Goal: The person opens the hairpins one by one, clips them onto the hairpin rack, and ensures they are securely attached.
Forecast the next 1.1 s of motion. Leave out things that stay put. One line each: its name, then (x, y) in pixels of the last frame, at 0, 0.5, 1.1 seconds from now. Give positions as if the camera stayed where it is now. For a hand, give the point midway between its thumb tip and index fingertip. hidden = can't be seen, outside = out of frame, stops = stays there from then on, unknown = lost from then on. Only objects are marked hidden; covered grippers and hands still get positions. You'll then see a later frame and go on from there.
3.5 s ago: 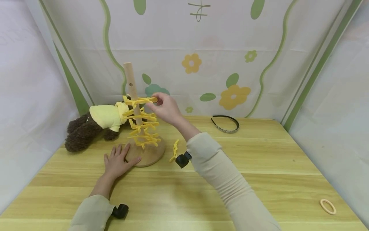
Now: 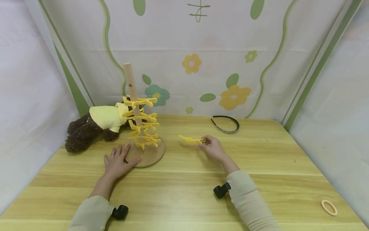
yellow hair clip: (192, 140) (201, 121) (193, 94)
right hand: (199, 143) (211, 123) (207, 96)

